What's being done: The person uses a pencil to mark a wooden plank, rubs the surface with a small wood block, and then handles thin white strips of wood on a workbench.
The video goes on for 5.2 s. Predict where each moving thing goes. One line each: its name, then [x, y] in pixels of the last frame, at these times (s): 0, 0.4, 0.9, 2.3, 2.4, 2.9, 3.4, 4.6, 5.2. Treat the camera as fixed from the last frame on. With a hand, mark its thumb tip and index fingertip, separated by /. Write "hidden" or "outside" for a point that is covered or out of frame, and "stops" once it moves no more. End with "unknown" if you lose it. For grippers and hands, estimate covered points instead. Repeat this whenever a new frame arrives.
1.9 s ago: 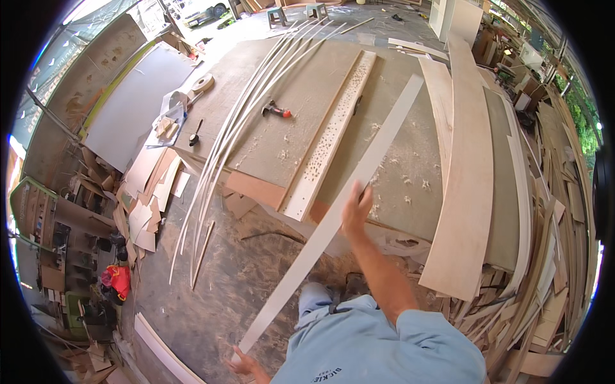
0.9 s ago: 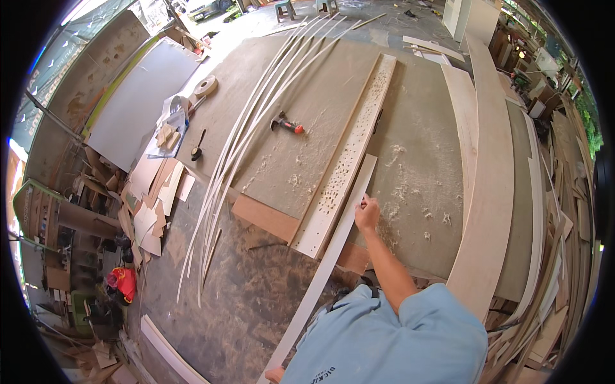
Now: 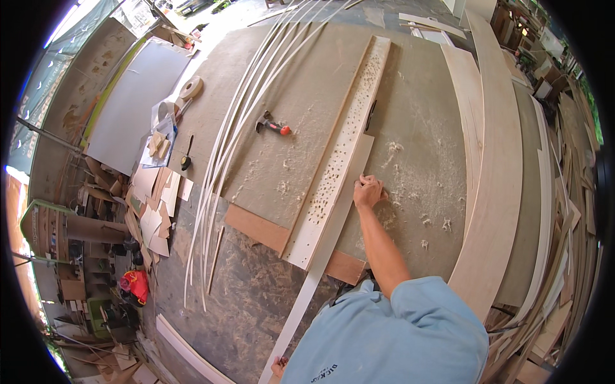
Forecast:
long thin white wood strip: [320, 263] [322, 256] [323, 252] [328, 235] [327, 234] [329, 232] [332, 226] [337, 213] [336, 209]
left hand: [269, 354]/[276, 351] [270, 351]/[277, 349] [273, 346]/[280, 345] [282, 337]/[287, 337] [283, 337]/[288, 335] [284, 335]/[289, 335] [288, 321]/[293, 321] [304, 301]/[305, 300] [304, 282]/[309, 284]
right hand: [358, 183]/[360, 178] [360, 174]/[362, 170] [361, 171]/[363, 168] [364, 158]/[368, 151] [365, 155]/[369, 148] [360, 171]/[365, 162] [363, 164]/[369, 154] [355, 183]/[362, 172] [352, 187]/[361, 175]

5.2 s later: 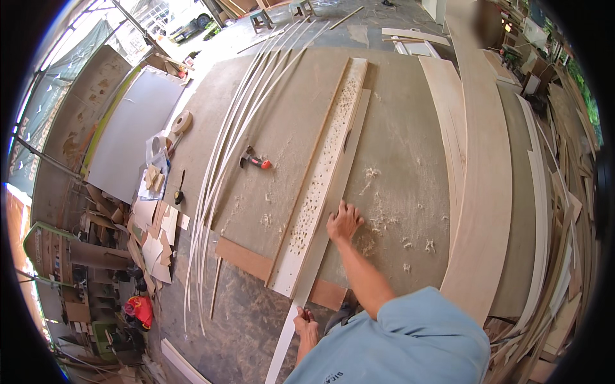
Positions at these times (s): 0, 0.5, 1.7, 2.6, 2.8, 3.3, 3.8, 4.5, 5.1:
long thin white wood strip: [322, 237] [324, 234] [323, 230] [326, 220] [326, 220] [327, 218] [329, 217] [329, 212] [329, 210]
left hand: [295, 307]/[299, 308] [304, 297]/[307, 304] [289, 327]/[293, 327] [297, 304]/[302, 309] [301, 295]/[305, 301] [282, 342]/[288, 343] [287, 328]/[291, 328] [291, 312]/[297, 314] [297, 301]/[301, 311]
right hand: [336, 215]/[344, 203] [338, 208]/[346, 197] [336, 213]/[344, 202] [337, 213]/[344, 202] [340, 203]/[346, 193] [341, 201]/[347, 191] [346, 185]/[352, 175] [343, 192]/[349, 183] [339, 207]/[345, 197]

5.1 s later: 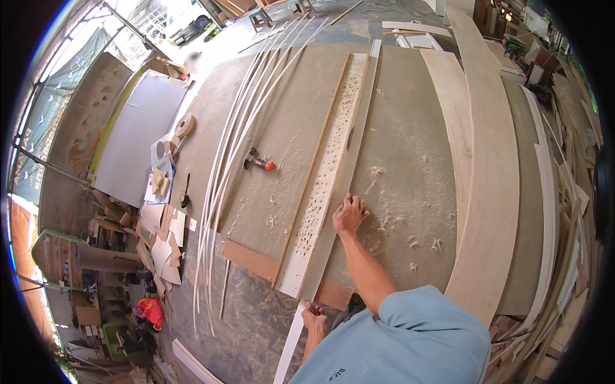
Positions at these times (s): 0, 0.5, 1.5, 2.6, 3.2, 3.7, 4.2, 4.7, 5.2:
long thin white wood strip: [333, 209] [336, 206] [336, 203] [336, 201] [336, 197] [338, 197] [340, 194] stops
left hand: [304, 301]/[308, 311] [300, 327]/[302, 329] [295, 317]/[303, 321] [307, 296]/[311, 301] [294, 333]/[299, 335] [290, 327]/[296, 328] [296, 324]/[301, 325] [297, 310]/[304, 313] [304, 298]/[310, 301]
right hand: [343, 206]/[348, 195] [348, 197]/[352, 188] [346, 203]/[350, 193] [343, 203]/[348, 193] [348, 191]/[352, 182] [347, 195]/[352, 185] stops

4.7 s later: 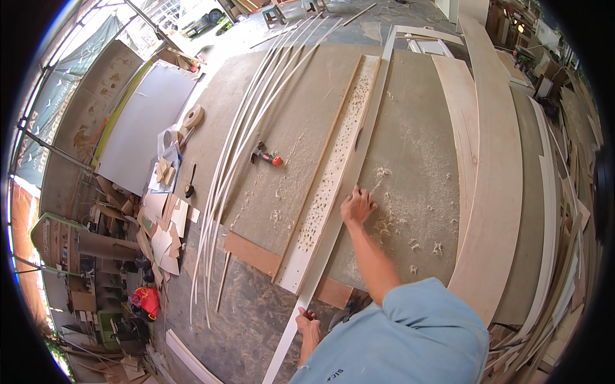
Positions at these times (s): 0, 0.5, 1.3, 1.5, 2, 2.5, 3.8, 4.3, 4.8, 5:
long thin white wood strip: [345, 192] [346, 191] [346, 189] [348, 188] [346, 190] [347, 186] [350, 183] [354, 175] [351, 173] [353, 169]
left hand: [295, 307]/[302, 311] [303, 295]/[309, 298] [289, 339]/[294, 340] [289, 331]/[295, 331] [290, 328]/[295, 328] [297, 307]/[302, 309] [284, 344]/[288, 344] [278, 358]/[282, 358] [283, 350]/[286, 350] [280, 350]/[284, 350]
right hand: [352, 198]/[357, 189] [353, 197]/[356, 189] [354, 192]/[358, 184] [359, 183]/[363, 175] [348, 209]/[354, 199] [357, 186]/[360, 179] [352, 197]/[357, 188] [353, 197]/[358, 187] [355, 185]/[360, 175] [348, 207]/[354, 196]

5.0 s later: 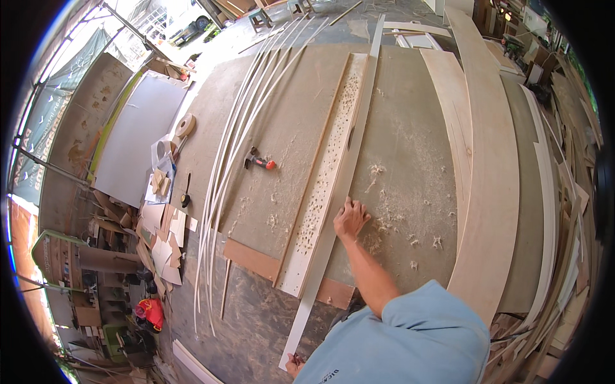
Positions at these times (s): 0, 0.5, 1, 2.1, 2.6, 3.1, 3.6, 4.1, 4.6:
long thin white wood strip: [348, 168] [351, 164] [351, 160] [353, 158] [350, 165] [352, 162] [351, 159] [352, 153] [355, 147]
left hand: [286, 353]/[290, 352] [291, 341]/[296, 341] [293, 338]/[298, 338] [299, 315]/[302, 315] [309, 301]/[311, 303] [306, 316]/[302, 323] [306, 312]/[304, 318] [311, 298]/[307, 304] [317, 286]/[312, 295]
right hand: [345, 206]/[350, 195] [351, 189]/[354, 181] [343, 210]/[348, 200] [345, 206]/[350, 197] [352, 187]/[355, 180] [352, 187]/[356, 179] [348, 198]/[353, 189] [350, 193]/[354, 182] [352, 185]/[355, 177]

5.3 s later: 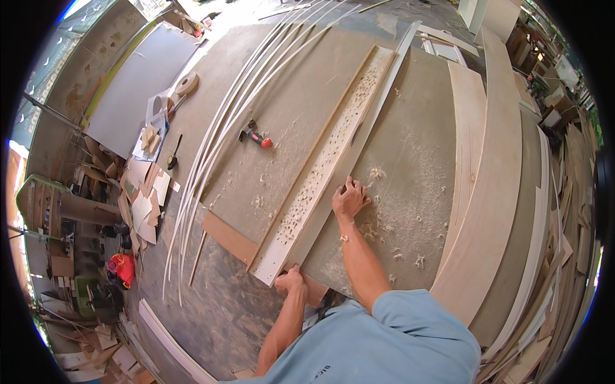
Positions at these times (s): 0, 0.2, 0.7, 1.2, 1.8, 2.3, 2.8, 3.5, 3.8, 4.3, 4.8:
long thin white wood strip: [357, 144] [358, 141] [359, 137] [365, 122] [364, 122] [370, 114] [369, 116] [372, 113] stops
left hand: [297, 264]/[290, 271] [302, 257]/[291, 266] [307, 248]/[296, 258] [316, 228]/[308, 237] [319, 217]/[315, 229] [337, 200]/[327, 210] [341, 191]/[331, 202] [346, 180]/[342, 189] [344, 183]/[342, 188] [345, 179]/[345, 183] [346, 178]/[347, 182]
right hand: [343, 187]/[349, 178] [348, 177]/[354, 168] [343, 188]/[349, 179] [352, 168]/[357, 159] [350, 175]/[354, 168] [359, 162]/[361, 156] [354, 174]/[357, 165] [356, 178]/[363, 157] [354, 176]/[363, 153] stops

